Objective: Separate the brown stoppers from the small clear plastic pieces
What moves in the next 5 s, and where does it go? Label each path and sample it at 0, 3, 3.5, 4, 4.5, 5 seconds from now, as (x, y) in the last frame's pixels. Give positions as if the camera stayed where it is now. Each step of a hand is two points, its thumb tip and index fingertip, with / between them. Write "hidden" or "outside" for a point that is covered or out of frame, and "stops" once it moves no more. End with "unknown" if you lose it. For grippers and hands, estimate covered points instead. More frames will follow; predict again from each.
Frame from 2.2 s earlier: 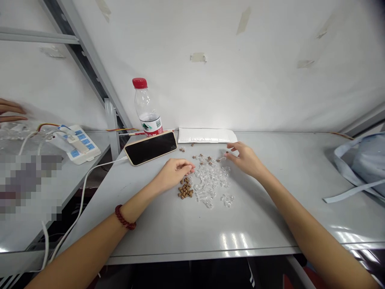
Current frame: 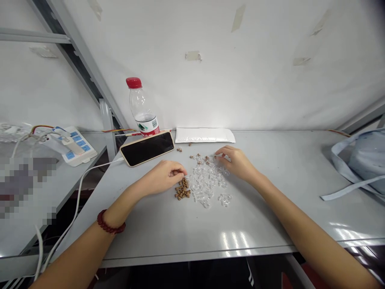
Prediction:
right hand: (220, 156)/(214, 156) (206, 164)/(204, 162) (209, 162)/(206, 161) (209, 165)/(205, 162) (207, 167)/(205, 168) (207, 164)/(204, 164)

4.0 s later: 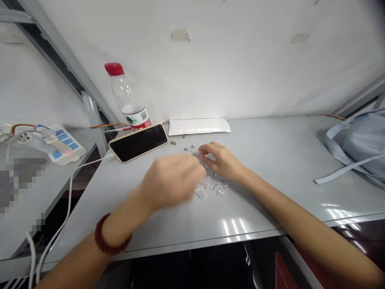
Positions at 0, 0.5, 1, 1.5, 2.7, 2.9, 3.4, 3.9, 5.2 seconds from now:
clear plastic piece with brown stopper: hidden hidden (191, 148) (194, 157) hidden hidden hidden hidden hidden
clear plastic piece with brown stopper: hidden hidden hidden hidden (185, 161) (186, 159) (194, 155) hidden hidden
right hand: (203, 155)/(199, 152) (201, 157)/(200, 158) (201, 154)/(198, 154) (197, 158)/(189, 160) (200, 158)/(198, 161) (200, 158)/(198, 161) (194, 162)/(189, 160) (201, 163)/(197, 162) (199, 154)/(192, 148)

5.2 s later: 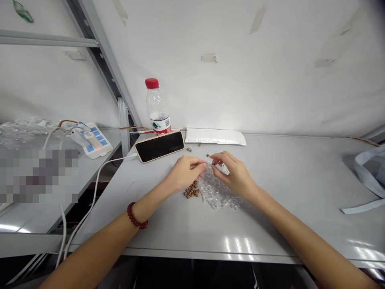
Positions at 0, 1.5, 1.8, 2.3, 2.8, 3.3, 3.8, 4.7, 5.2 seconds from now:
clear plastic piece with brown stopper: hidden (220, 165) (219, 163) (220, 164) (213, 172) (213, 173) hidden hidden hidden
left hand: (207, 165)/(208, 170) (190, 177)/(194, 180) (194, 176)/(193, 183) (198, 174)/(199, 180) (214, 171)/(209, 185) (213, 175)/(205, 186) (206, 183)/(203, 186) (197, 172)/(192, 179) (198, 173)/(195, 180)
right hand: (215, 165)/(210, 159) (226, 162)/(221, 163) (225, 166)/(219, 164) (224, 165)/(218, 161) (215, 172)/(211, 169) (215, 175)/(212, 176) (215, 174)/(213, 175) (220, 164)/(213, 164) (223, 166)/(219, 165)

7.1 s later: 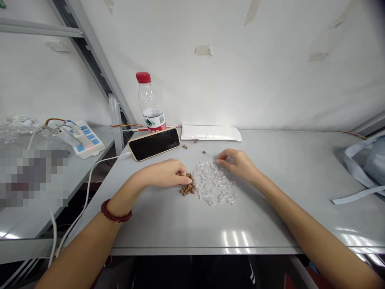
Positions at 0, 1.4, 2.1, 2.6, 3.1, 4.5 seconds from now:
clear plastic piece with brown stopper: (204, 152) (213, 157) (203, 165) hidden hidden hidden
left hand: (191, 181)/(175, 181) (194, 162)/(187, 170) (204, 162)/(198, 173) (189, 173)/(182, 178) (185, 163)/(183, 167) (177, 152)/(184, 148)
right hand: (218, 159)/(219, 163) (218, 160)/(215, 158) (208, 165)/(207, 167) (219, 160)/(218, 162) (217, 164)/(211, 165) (217, 162)/(213, 167)

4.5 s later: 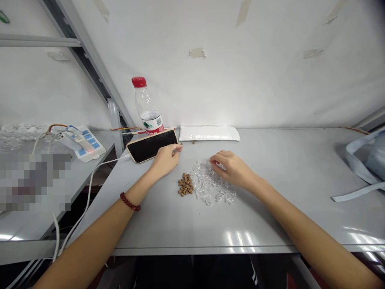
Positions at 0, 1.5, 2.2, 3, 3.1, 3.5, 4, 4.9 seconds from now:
clear plastic piece with brown stopper: (181, 146) (200, 166) hidden hidden hidden hidden hidden hidden
left hand: (176, 154)/(183, 149) (200, 169)/(199, 171) (189, 180)/(190, 181) (205, 180)/(197, 177) (206, 181)/(196, 176) (203, 172)/(195, 177) (184, 160)/(184, 165) (183, 176)/(186, 179)
right hand: (215, 163)/(211, 167) (205, 171)/(203, 171) (206, 174)/(202, 175) (205, 174)/(198, 177) (206, 174)/(199, 180) (207, 171)/(194, 169) (208, 189)/(205, 189) (206, 177)/(204, 175)

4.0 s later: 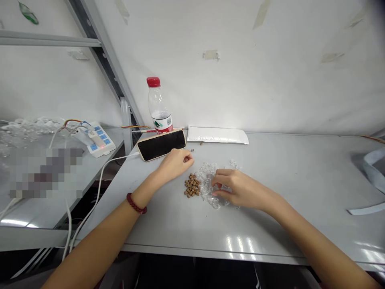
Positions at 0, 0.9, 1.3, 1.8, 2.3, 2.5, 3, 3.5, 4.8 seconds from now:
left hand: (193, 161)/(192, 165) (191, 177)/(193, 179) (206, 178)/(207, 177) (213, 181)/(207, 178) (192, 148)/(193, 150) (193, 148)/(195, 151) (203, 163)/(206, 165) (193, 177)/(194, 179) (208, 166)/(208, 165)
right hand: (216, 191)/(213, 191) (215, 179)/(213, 177) (214, 178)/(209, 176) (217, 179)/(210, 186) (223, 167)/(218, 165) (222, 169)/(218, 167) (224, 158)/(212, 157) (224, 160)/(216, 156) (213, 171)/(208, 169)

